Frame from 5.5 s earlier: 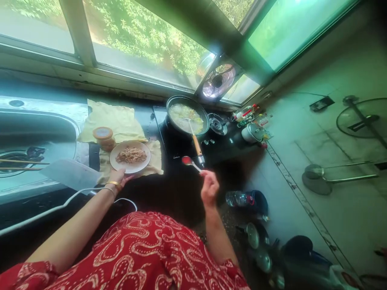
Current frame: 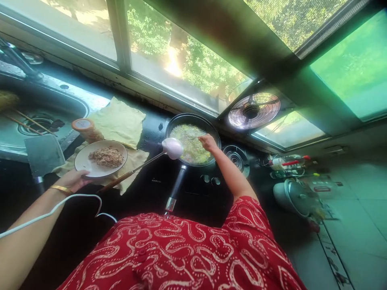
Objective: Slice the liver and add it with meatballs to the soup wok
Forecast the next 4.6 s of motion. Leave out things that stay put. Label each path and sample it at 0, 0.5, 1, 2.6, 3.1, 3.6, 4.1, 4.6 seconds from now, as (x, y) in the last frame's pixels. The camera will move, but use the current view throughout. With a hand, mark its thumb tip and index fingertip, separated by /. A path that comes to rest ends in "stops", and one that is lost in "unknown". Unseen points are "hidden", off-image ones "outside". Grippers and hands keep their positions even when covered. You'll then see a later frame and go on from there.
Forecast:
white plate of minced meat: hidden hidden (61, 169) hidden (191, 143) (188, 142) (185, 144) (182, 140)
small metal spoon: (195, 138) (209, 149) (207, 154) (218, 150) (215, 155) (214, 148) (208, 155) (213, 141)
right hand: (199, 139)/(196, 139) (213, 149)/(210, 149) (211, 151)/(208, 154) (228, 153)/(221, 154) (225, 156)/(218, 160) (223, 145)/(218, 148) (219, 154)/(214, 155) (224, 139)/(223, 141)

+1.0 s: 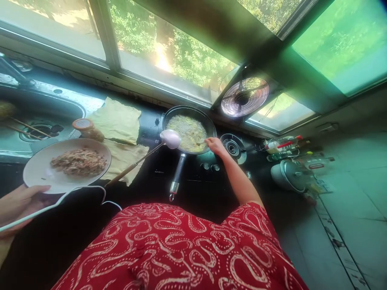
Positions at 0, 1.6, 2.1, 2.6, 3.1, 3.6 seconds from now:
white plate of minced meat: (68, 164) hidden (186, 131) (183, 131) (181, 133) (177, 130)
small metal spoon: (203, 142) (211, 135) (209, 139) (207, 133) (203, 140) (206, 128)
right hand: (206, 139)/(204, 142) (221, 136)/(215, 138) (218, 139)/(212, 144) (215, 129)/(212, 133) (213, 137)/(209, 140) (217, 125)/(216, 127)

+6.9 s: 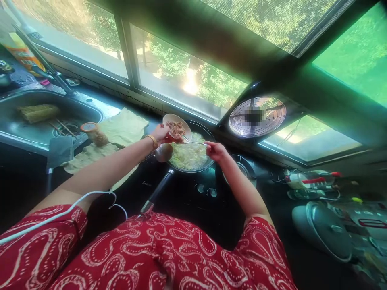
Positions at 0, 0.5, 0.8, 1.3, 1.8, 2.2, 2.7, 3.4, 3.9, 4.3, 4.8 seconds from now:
white plate of minced meat: (177, 129) (173, 125) (175, 129) (171, 130) (172, 129) (172, 124) (171, 124) (174, 127) (175, 138) (172, 137) (172, 137)
small metal spoon: (194, 143) (202, 136) (191, 134) (192, 138) (189, 138) (192, 130) (190, 126) (200, 125) (195, 128) (191, 133) (193, 131)
left hand: (171, 130)/(170, 126) (169, 126)/(166, 123) (167, 134)/(167, 128) (163, 136)/(164, 130) (164, 133)/(163, 127) (167, 127)/(165, 123) (165, 126)/(164, 121) (167, 129)/(167, 126) (165, 139)/(166, 135) stops
right hand: (204, 143)/(206, 143) (214, 137)/(211, 139) (200, 139)/(195, 139) (203, 143)/(195, 144) (200, 140)/(192, 143) (205, 133)/(197, 134) (199, 129)/(193, 129) (208, 128)/(203, 128) (205, 131)/(199, 131) (201, 135)/(196, 135) (203, 132)/(198, 131)

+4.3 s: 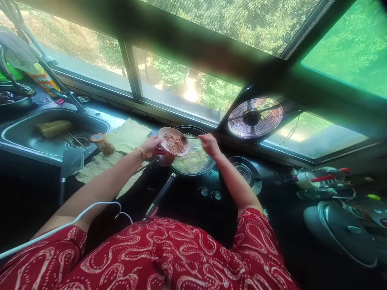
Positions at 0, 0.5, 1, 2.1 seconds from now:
white plate of minced meat: (174, 142) (173, 142) (178, 147) (165, 146)
small metal spoon: (191, 137) (192, 135) (184, 138) (183, 134)
left hand: (165, 143)/(166, 140) (164, 145)/(166, 140) (166, 149)/(168, 144) (156, 147)/(159, 146)
right hand: (201, 138)/(196, 138) (202, 135)/(197, 135) (197, 136)/(191, 138) (196, 134)/(188, 134)

